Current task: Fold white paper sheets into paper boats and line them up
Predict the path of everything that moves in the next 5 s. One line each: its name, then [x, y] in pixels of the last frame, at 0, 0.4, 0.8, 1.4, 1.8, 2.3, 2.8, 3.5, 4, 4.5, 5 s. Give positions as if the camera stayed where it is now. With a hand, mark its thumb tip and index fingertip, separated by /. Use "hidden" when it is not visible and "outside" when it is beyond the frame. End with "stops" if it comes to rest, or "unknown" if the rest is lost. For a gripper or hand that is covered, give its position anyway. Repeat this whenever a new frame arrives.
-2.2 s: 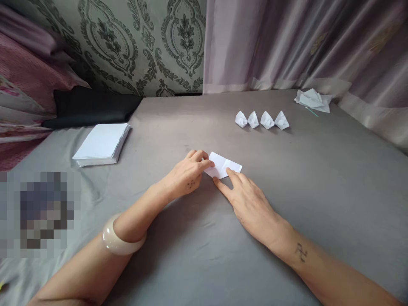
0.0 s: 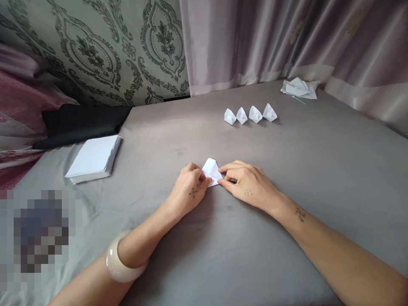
left hand: [208, 179]/[205, 186] [209, 179]/[204, 185] [209, 179]/[214, 179] [210, 177]/[213, 181] [209, 184]/[212, 185] [243, 217]/[218, 186] [238, 216]/[211, 191] [209, 180]/[200, 175] [214, 176]/[205, 176] [214, 170]/[211, 167] [214, 176]/[212, 169]
right hand: [221, 179]/[230, 189] [221, 180]/[217, 179] [231, 174]/[213, 173] [223, 179]/[216, 177] [223, 180]/[213, 179] [224, 183]/[210, 180] [224, 179]/[208, 178] [216, 176]/[212, 153] [220, 164]/[219, 170] [228, 170]/[233, 167] [228, 172]/[221, 162]

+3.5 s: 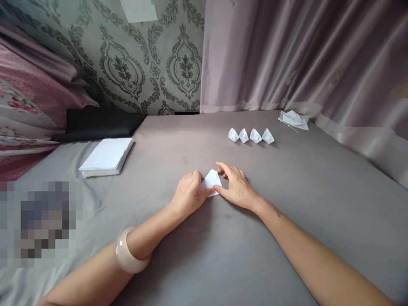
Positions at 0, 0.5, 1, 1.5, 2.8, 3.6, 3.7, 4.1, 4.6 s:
partly folded white paper sheet: [212, 183] [217, 181] [220, 183] stops
left hand: [211, 189]/[203, 183] [217, 185]/[208, 184] [216, 180]/[213, 177] [216, 185]/[214, 179] [214, 183]/[214, 183] [209, 186]/[212, 188] [206, 191]/[210, 192] [212, 205]/[218, 195] [214, 183]/[203, 195]
right hand: [217, 186]/[216, 165] [223, 174]/[221, 180] [229, 182]/[233, 179] [228, 183]/[223, 173] [227, 182]/[222, 180] [232, 184]/[227, 191] [235, 185]/[229, 193] [228, 195]/[212, 185] [230, 189]/[229, 194]

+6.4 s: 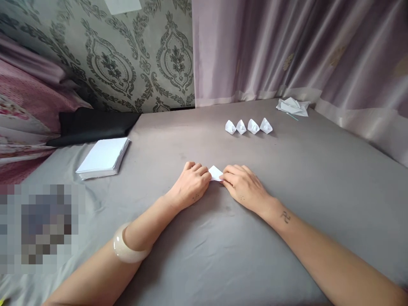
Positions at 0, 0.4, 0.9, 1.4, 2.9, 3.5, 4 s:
partly folded white paper sheet: [215, 173] [214, 174] [214, 174] [214, 174] [214, 175] [217, 169] [224, 181]
left hand: [210, 178]/[208, 181] [206, 176]/[205, 181] [203, 174]/[197, 182] [203, 176]/[197, 181] [204, 190]/[203, 195] [205, 170]/[207, 173] [225, 181]/[221, 181]
right hand: [223, 180]/[222, 184] [224, 175]/[224, 183] [226, 174]/[232, 184] [226, 175]/[231, 183] [238, 182]/[230, 184] [226, 177]/[220, 166] [222, 173]/[222, 177]

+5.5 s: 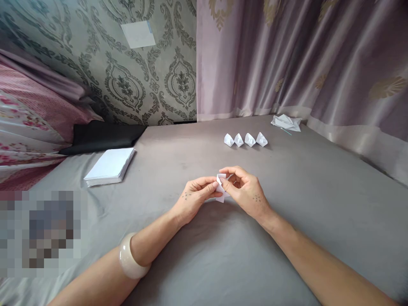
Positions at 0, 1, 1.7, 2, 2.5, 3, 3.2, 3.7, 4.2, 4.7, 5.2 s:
partly folded white paper sheet: [220, 188] [222, 195] [221, 195] [220, 194] [217, 195] [217, 198] [218, 198] [217, 196] [217, 199] [213, 198] [214, 197]
left hand: [218, 184]/[223, 181] [216, 181]/[219, 183] [212, 178]/[217, 179] [212, 177]/[214, 178] [211, 175]/[213, 180] [215, 179]/[215, 186] [215, 178]/[219, 185] [217, 181]/[218, 181] [218, 182]/[217, 186] [213, 179]/[213, 185] [215, 179]/[215, 183]
right hand: [220, 180]/[220, 173] [225, 182]/[217, 184] [227, 186]/[214, 183] [227, 188]/[213, 183] [223, 186]/[216, 189] [220, 186]/[214, 192] [218, 186]/[215, 188] [220, 184]/[214, 188] [219, 182]/[217, 190] [220, 184]/[214, 183] [220, 182]/[213, 181]

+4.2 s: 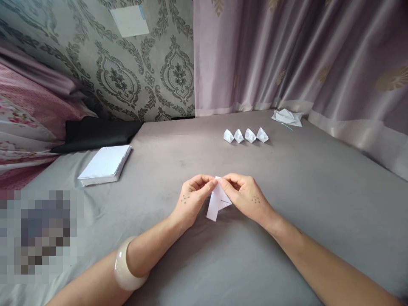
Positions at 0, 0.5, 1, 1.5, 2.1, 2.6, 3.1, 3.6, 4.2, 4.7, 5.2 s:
partly folded white paper sheet: [217, 198] [213, 198] [213, 197] [213, 199] [214, 200] [214, 204] [233, 189] [220, 164] [215, 175] [218, 177] [220, 181]
left hand: [218, 180]/[217, 185] [213, 177]/[213, 183] [214, 178]/[214, 182] [216, 179]/[214, 181] [217, 180]/[216, 186] [215, 180]/[211, 188] [218, 183]/[221, 181] [216, 178]/[214, 187] [211, 172]/[214, 172] [215, 177]/[219, 177] [219, 182]/[218, 177]
right hand: [219, 181]/[217, 189] [220, 183]/[214, 181] [220, 181]/[213, 180] [218, 182]/[213, 180] [218, 182]/[214, 189] [215, 184]/[216, 192] [221, 182]/[226, 188] [215, 181]/[216, 182] [213, 188]/[211, 190] [227, 177]/[221, 174] [225, 177]/[219, 173]

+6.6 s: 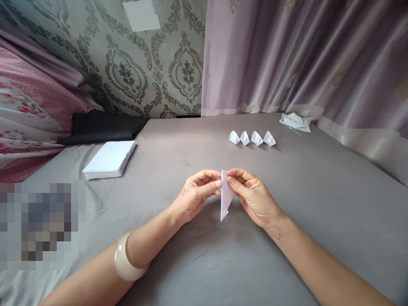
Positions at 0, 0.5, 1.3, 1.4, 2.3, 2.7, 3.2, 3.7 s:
right hand: [228, 178]/[228, 176] [229, 178]/[228, 175] [228, 180]/[224, 178] [228, 181]/[224, 179] [228, 185]/[222, 186] [230, 183]/[224, 189] [227, 183]/[225, 192] [224, 181]/[222, 184]

